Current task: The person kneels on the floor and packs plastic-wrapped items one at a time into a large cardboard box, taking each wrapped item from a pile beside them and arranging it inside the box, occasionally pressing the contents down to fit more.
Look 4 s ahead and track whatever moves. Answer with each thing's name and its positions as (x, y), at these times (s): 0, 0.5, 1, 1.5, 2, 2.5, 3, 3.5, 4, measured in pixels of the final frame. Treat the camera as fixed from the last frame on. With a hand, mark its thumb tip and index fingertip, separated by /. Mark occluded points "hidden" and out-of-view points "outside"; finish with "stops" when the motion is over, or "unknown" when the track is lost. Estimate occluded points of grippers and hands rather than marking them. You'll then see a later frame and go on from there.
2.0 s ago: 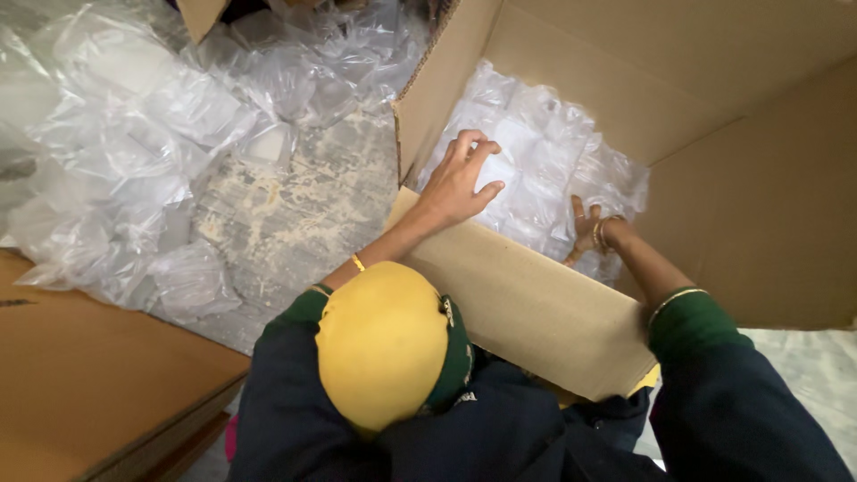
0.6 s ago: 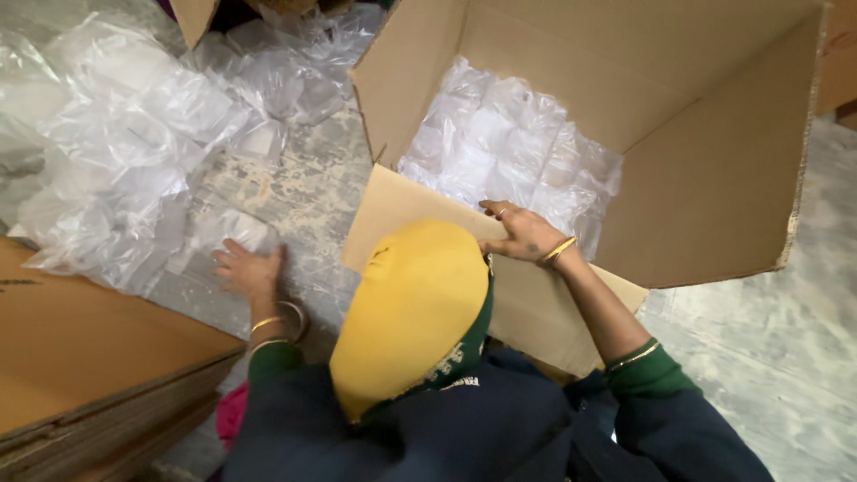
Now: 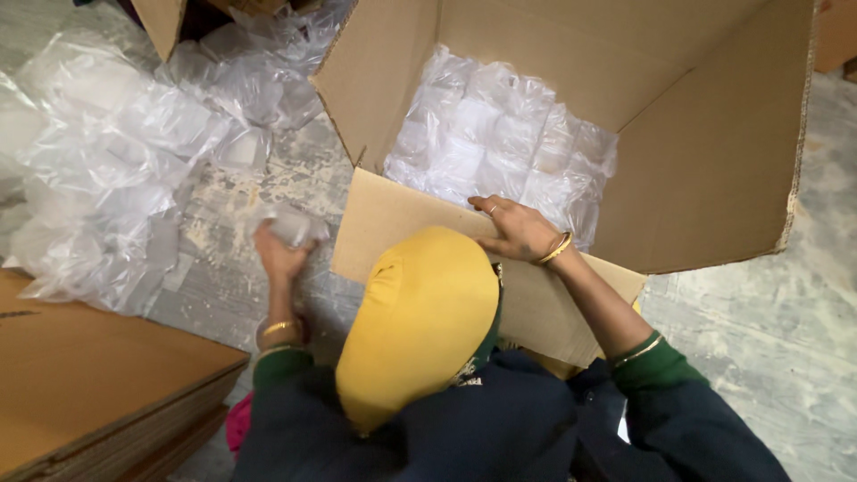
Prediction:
plastic-wrapped clear container: (292, 225) (457, 137) (577, 158) hidden hidden hidden hidden hidden hidden
plastic-wrapped clear container: hidden hidden hidden hidden hidden (183, 188) (221, 225) (203, 243) (220, 225)
left hand: (323, 231)/(265, 202) (454, 193)/(464, 156) (444, 197)/(439, 159) (307, 200)/(277, 191) (137, 203)/(88, 205) (201, 183)/(159, 176) (200, 198)/(159, 211) (252, 182)/(191, 166) (223, 210)/(212, 220)
right hand: (475, 243)/(473, 200) (461, 181)/(483, 122) (560, 179)/(584, 157) (547, 157)/(560, 122) (555, 188)/(559, 158) (552, 194)/(557, 164) (546, 194)/(551, 167) (546, 194)/(551, 167) (539, 192)/(544, 164)

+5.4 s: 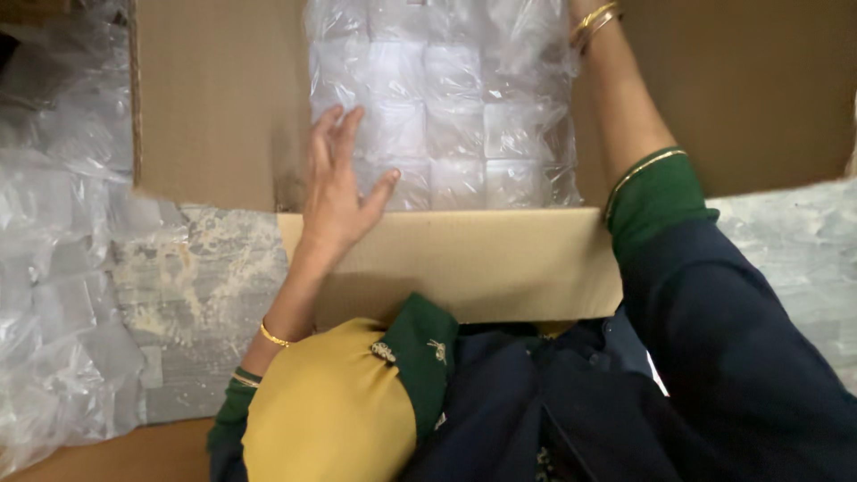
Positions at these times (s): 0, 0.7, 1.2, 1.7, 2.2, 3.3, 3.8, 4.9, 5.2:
plastic-wrapped clear container: (529, 29) (498, 11) (503, 20) stops
plastic-wrapped clear container: hidden hidden hidden hidden outside (28, 366) (164, 288) (149, 293) (149, 293)
left hand: (394, 172)/(355, 107) (412, 154)/(381, 102) (424, 138)/(396, 88) (421, 136)/(394, 89) (411, 147)/(396, 153) (82, 357)/outside (225, 287)/(140, 294) (409, 165)/(387, 113) (406, 166)/(384, 122)
right hand: outside (499, 53)/outside (582, 155)/(570, 95) (591, 152)/(572, 117) (585, 148)/(576, 129) (562, 133)/(566, 109) (553, 129)/(557, 109) (546, 87)/(516, 22) (538, 133)/(529, 57)

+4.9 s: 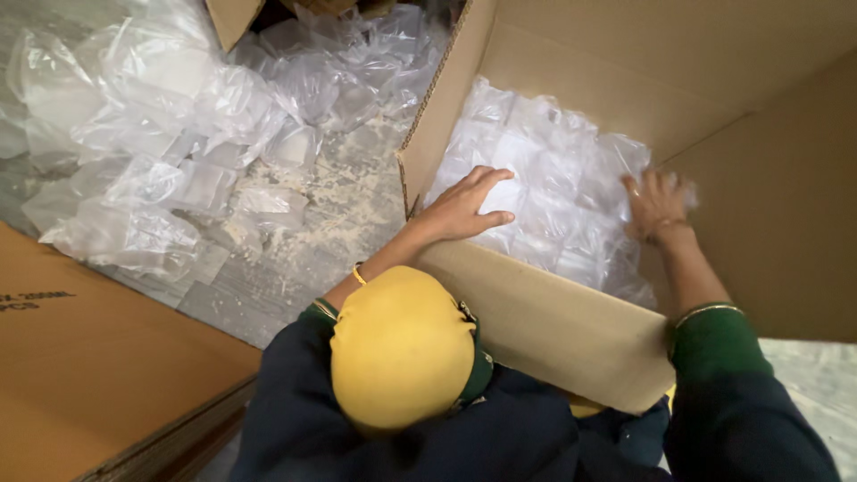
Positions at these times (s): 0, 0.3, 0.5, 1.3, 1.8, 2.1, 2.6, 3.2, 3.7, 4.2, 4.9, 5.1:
plastic-wrapped clear container: (268, 210) (268, 210) (268, 210) (291, 202) (444, 187) (558, 189) (602, 151) (662, 198) (649, 200) (652, 197) (636, 208) (636, 208)
plastic-wrapped clear container: (292, 145) (292, 145) (292, 145) (292, 145) (292, 145) (292, 145) (292, 145) (292, 145) (292, 145) (292, 145) (293, 145) (317, 148)
left hand: (506, 221)/(508, 178) (505, 220)/(503, 183) (490, 219)/(496, 180) (335, 212)/(292, 170) (438, 178)/(409, 129) (534, 205)/(540, 144) (514, 216)/(497, 149) (504, 217)/(502, 174) (502, 214)/(499, 181) (432, 251)/(459, 233) (319, 160)/(272, 127) (339, 170)/(317, 148)
right hand: (628, 226)/(624, 170) (604, 260)/(620, 201) (606, 272)/(617, 211) (614, 276)/(622, 216) (530, 215)/(615, 135) (560, 181)/(591, 123) (588, 170)/(586, 111) (615, 219)/(617, 171) (586, 200)/(624, 167) (591, 198)/(634, 170) (615, 211)/(646, 178) (608, 211)/(635, 178)

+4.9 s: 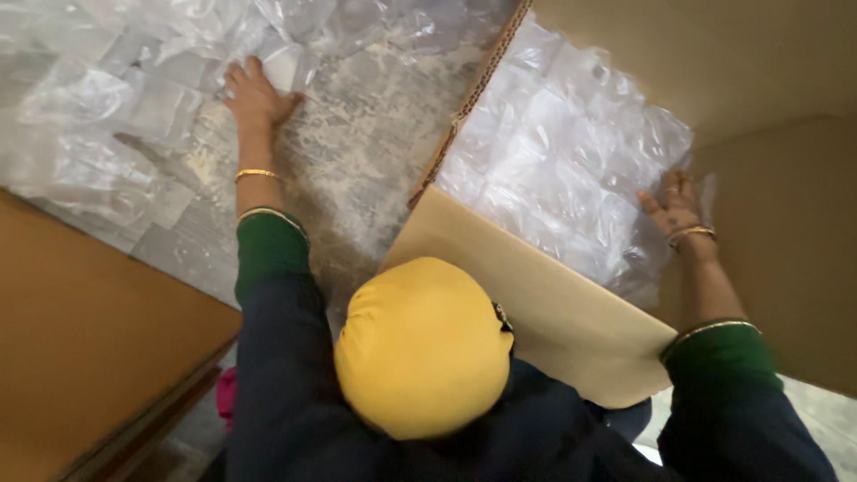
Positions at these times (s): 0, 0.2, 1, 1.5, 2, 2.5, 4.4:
plastic-wrapped clear container: (279, 67) (310, 75) (382, 94) (539, 202) (685, 150) (687, 161) hidden
left hand: (310, 91)/(252, 38) (334, 107)/(309, 75) (403, 109)/(350, 57) (504, 220)/(522, 151) (518, 217)/(532, 164) (511, 218)/(520, 166) (513, 213)/(524, 175)
right hand: (633, 194)/(672, 162) (626, 194)/(660, 161) (612, 190)/(640, 147) (572, 290)/(659, 180) (655, 171)/(702, 106) (673, 153)/(683, 117) unknown

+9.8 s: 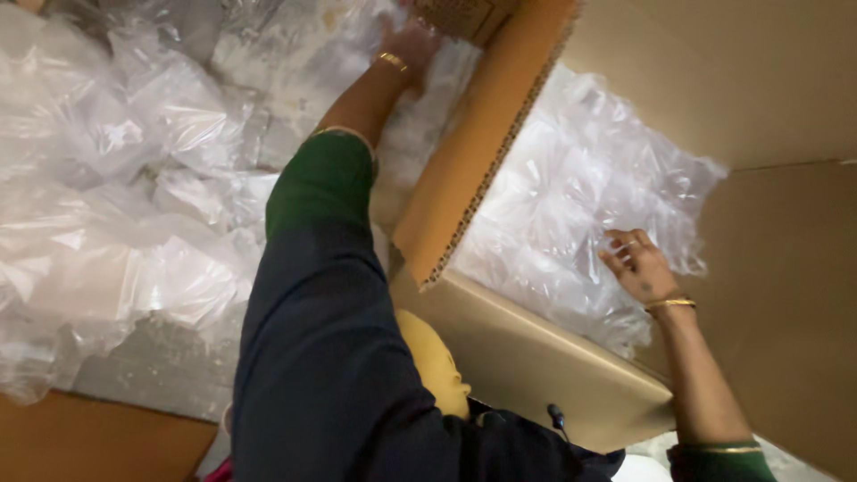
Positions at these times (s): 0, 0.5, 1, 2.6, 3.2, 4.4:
plastic-wrapped clear container: (435, 60) (337, 127) (642, 373) (570, 163) (489, 160) (453, 216)
plastic-wrapped clear container: hidden hidden hidden (277, 185) (298, 183) (492, 123)
left hand: (420, 104)/(456, 34) (355, 149)/(315, 87) (571, 393)/(633, 405) unknown
right hand: (603, 256)/(608, 236) (596, 241)/(603, 218) (555, 426)/(752, 435) (617, 127)/(624, 110) (453, 158)/(459, 109) (457, 125)/(493, 59)

